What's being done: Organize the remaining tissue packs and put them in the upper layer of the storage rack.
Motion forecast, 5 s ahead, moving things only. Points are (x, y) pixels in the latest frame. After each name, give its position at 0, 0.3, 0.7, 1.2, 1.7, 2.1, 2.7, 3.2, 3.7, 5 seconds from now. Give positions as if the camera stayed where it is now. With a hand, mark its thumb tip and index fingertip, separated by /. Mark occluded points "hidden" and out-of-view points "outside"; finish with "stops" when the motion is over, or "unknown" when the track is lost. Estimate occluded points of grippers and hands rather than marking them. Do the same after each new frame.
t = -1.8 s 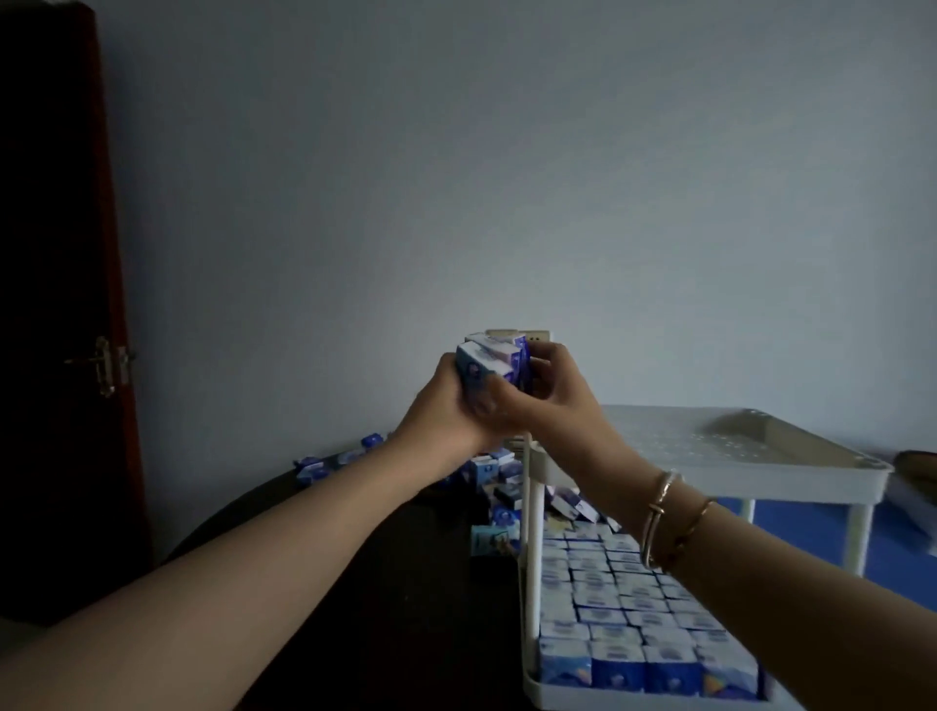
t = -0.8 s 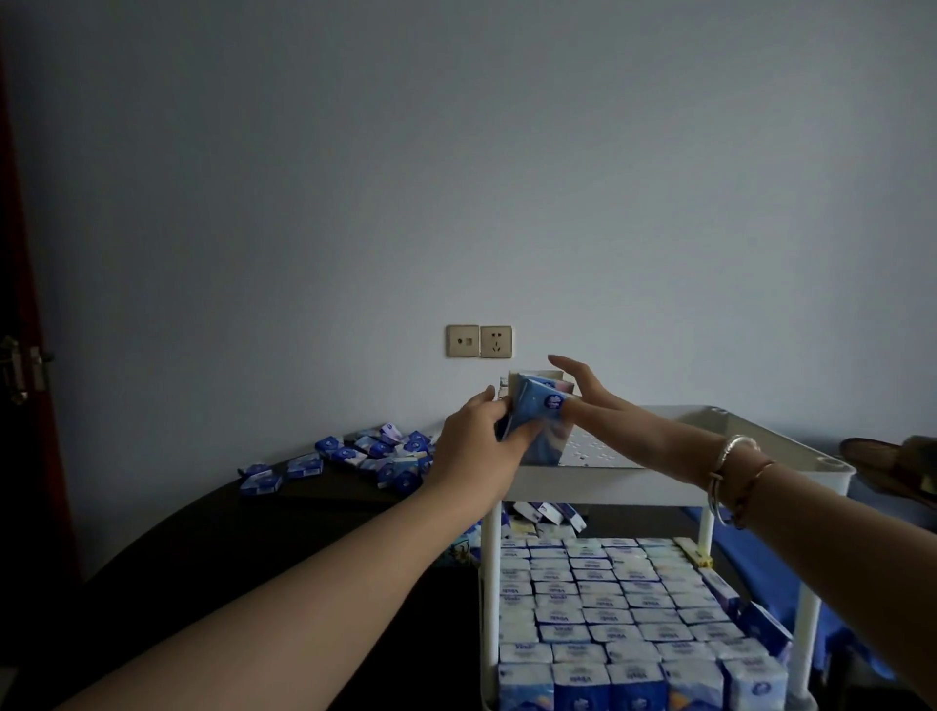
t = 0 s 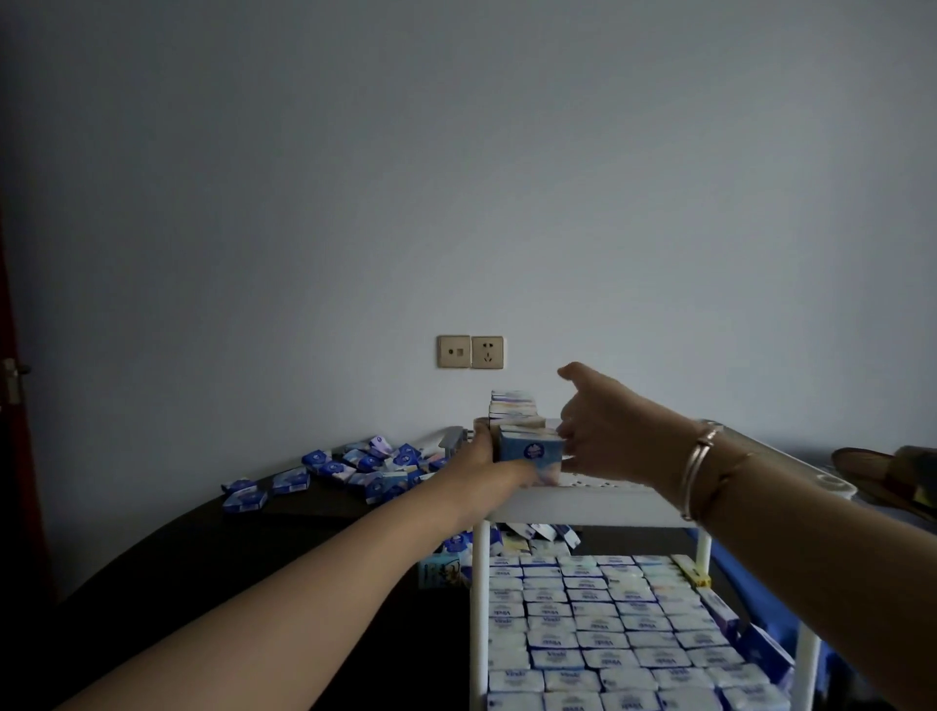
bunch of blue tissue packs: (290, 481) (290, 481) (290, 481) (290, 481) (290, 481) (290, 481) (278, 479) (280, 498) (248, 516) (523, 298)
left hand: (546, 473)/(531, 430) (540, 457)/(516, 417) (512, 464)/(497, 442) (243, 556)/(257, 504) (223, 533)/(229, 511) (209, 509)/(216, 493) (230, 496)/(243, 469) (249, 512)/(249, 493) (249, 485)/(241, 480) (495, 303)/(519, 286)
right hand: (549, 376)/(528, 422) (524, 440)/(503, 438) (536, 411)/(541, 425) (285, 512)/(285, 474) (303, 508)/(313, 499) (285, 482)/(291, 473) (266, 482)/(276, 456) (273, 503)/(279, 469) (284, 519)/(316, 502) (505, 286)/(531, 298)

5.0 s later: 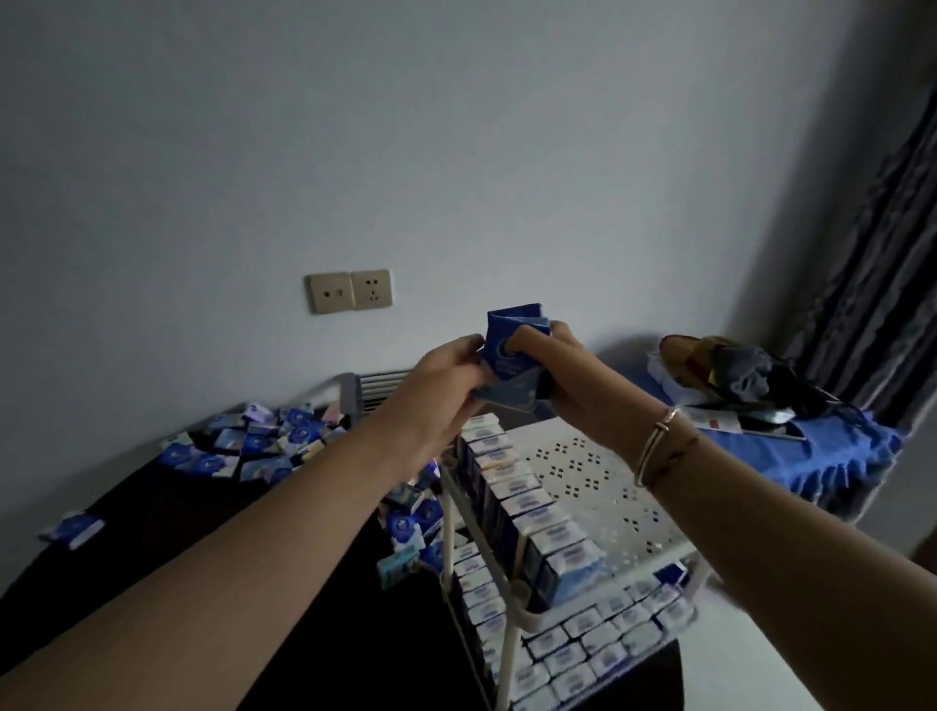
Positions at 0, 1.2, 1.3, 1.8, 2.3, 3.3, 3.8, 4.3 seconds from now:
bunch of blue tissue packs: (515, 353) (555, 444) (548, 445) (529, 440) stops
left hand: (494, 377)/(519, 350) (492, 439)/(468, 403) (492, 442)/(457, 406) (485, 434)/(437, 411) (347, 401)/(344, 390) (187, 478)/(182, 458) (292, 475)/(265, 465) (296, 460)/(286, 455)
right hand: (497, 345)/(510, 335) (552, 467)/(559, 422) (546, 472)/(554, 436) (546, 479)/(522, 443) (466, 363)/(436, 335) (293, 473)/(303, 434) (308, 482)/(319, 439) (294, 475)/(300, 450)

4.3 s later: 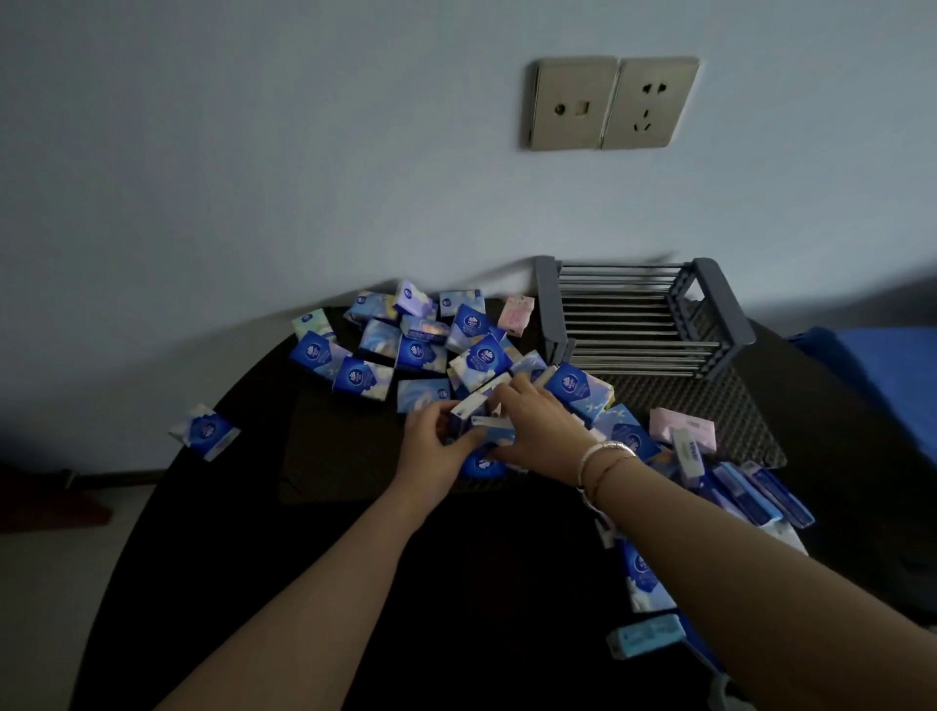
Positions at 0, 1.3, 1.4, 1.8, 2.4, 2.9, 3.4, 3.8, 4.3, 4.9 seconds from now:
bunch of blue tissue packs: (483, 415) hidden hidden hidden outside outside outside stops

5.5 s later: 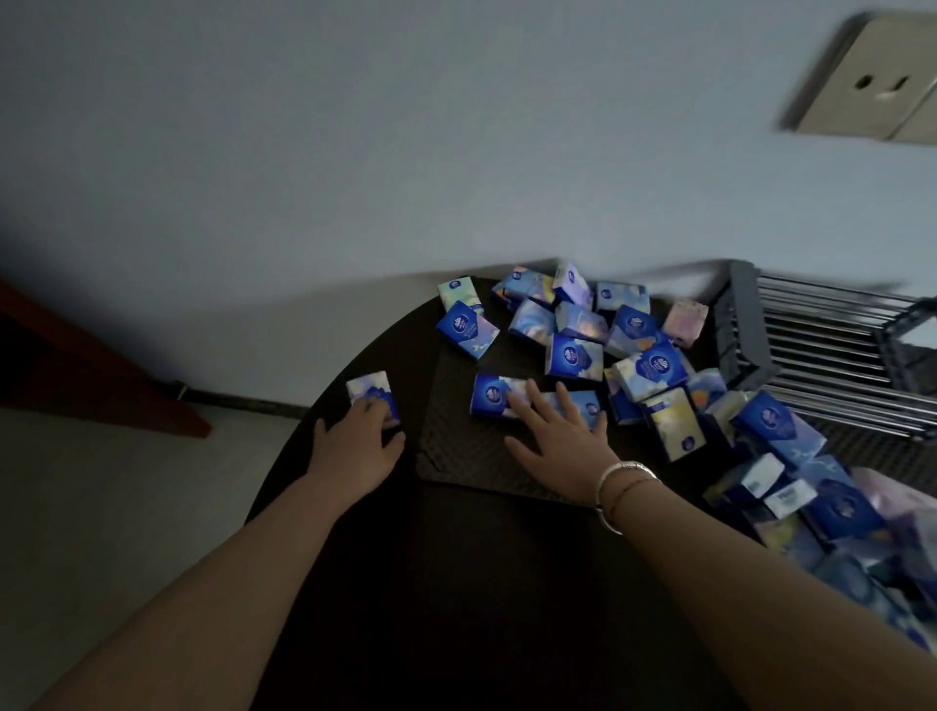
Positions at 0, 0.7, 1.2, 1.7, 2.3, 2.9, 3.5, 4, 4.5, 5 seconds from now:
blue and white tissue pack: (373, 397) (418, 437) (498, 460) (540, 408) hidden hidden hidden hidden hidden hidden
light blue tissue pack: (575, 408) (540, 464) (544, 460) (568, 457) hidden hidden hidden hidden hidden hidden
left hand: (403, 428)/(394, 425) (425, 468)/(401, 407) (505, 487)/(494, 428) (586, 429)/(538, 394) unknown
right hand: (507, 435)/(509, 385) (543, 469)/(519, 426) (560, 473)/(550, 420) (601, 419)/(565, 422) unknown

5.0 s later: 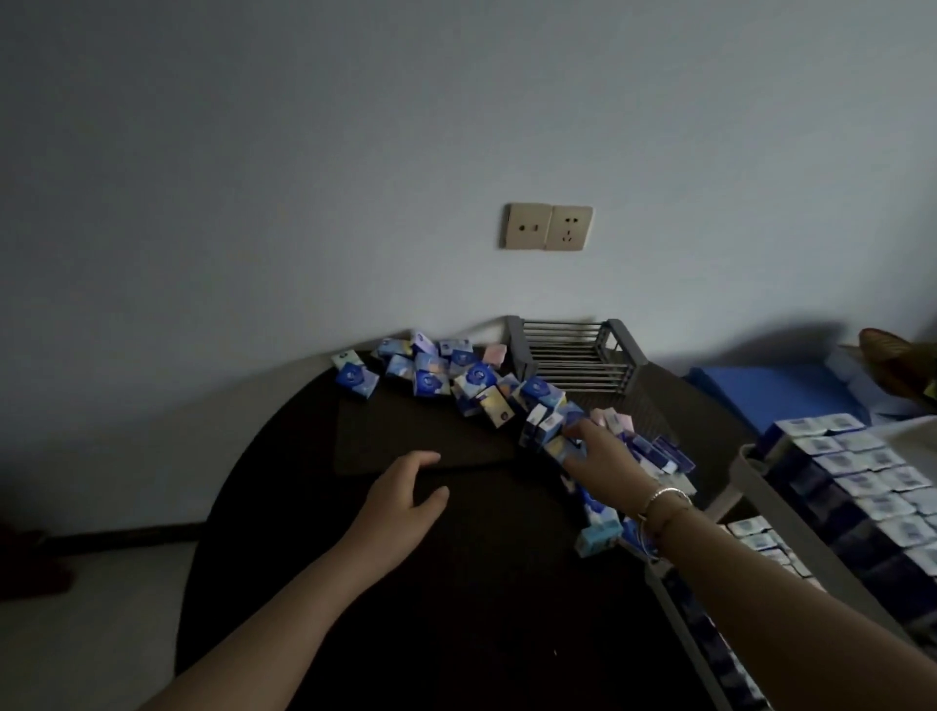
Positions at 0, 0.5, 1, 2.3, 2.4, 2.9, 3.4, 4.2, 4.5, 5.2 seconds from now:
bunch of blue tissue packs: (545, 425) (545, 425) (557, 422) outside outside (898, 449) (898, 449) (907, 445) stops
left hand: (450, 482)/(443, 446) (533, 443)/(507, 413) (559, 426)/(545, 415) outside outside (903, 442)/(852, 392) (895, 446)/(851, 396) (606, 438)/(610, 429) (410, 466)/(424, 454) (427, 402)/(421, 370)
right hand: (564, 456)/(564, 433) (573, 434)/(576, 414) (569, 433)/(579, 405) outside outside (921, 488)/(870, 415) (894, 487)/(894, 470) (757, 412)/(743, 367) (538, 435)/(539, 402) (475, 402)/(476, 366)

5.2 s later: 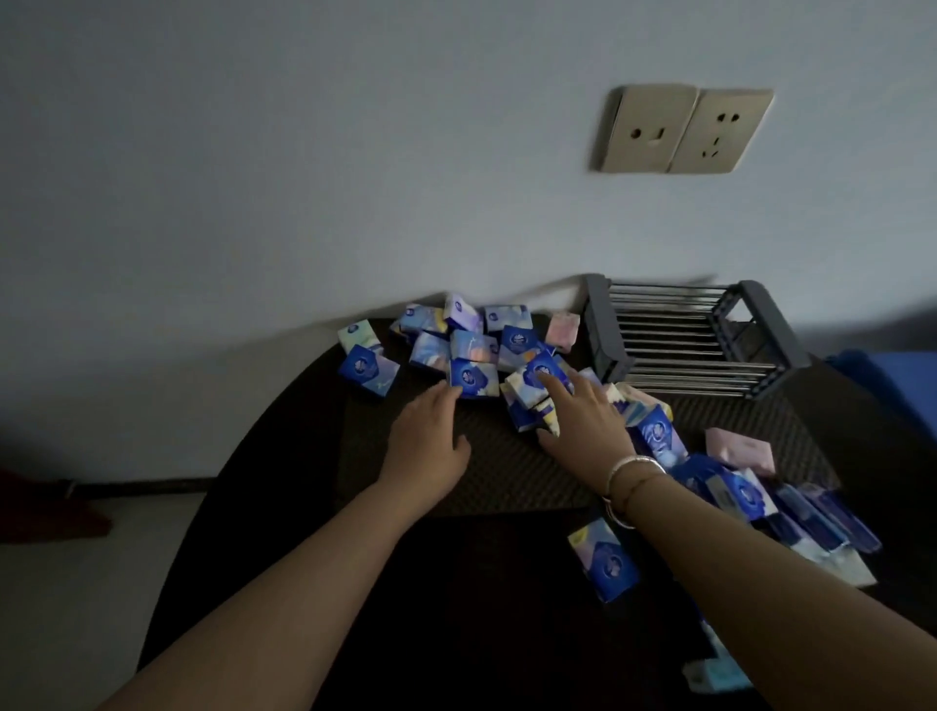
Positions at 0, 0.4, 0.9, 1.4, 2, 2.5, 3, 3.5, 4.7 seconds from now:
bunch of blue tissue packs: (474, 378) (489, 378) (484, 408) (512, 433) (456, 527) hidden hidden hidden outside
left hand: (465, 432)/(456, 377) (469, 409)/(487, 347) (462, 418)/(455, 390) (520, 455)/(495, 403) (490, 523)/(463, 472) unknown
right hand: (538, 429)/(541, 368) (531, 409)/(531, 365) (537, 437)/(511, 403) (567, 436)/(569, 405) (510, 524)/(541, 477) unknown

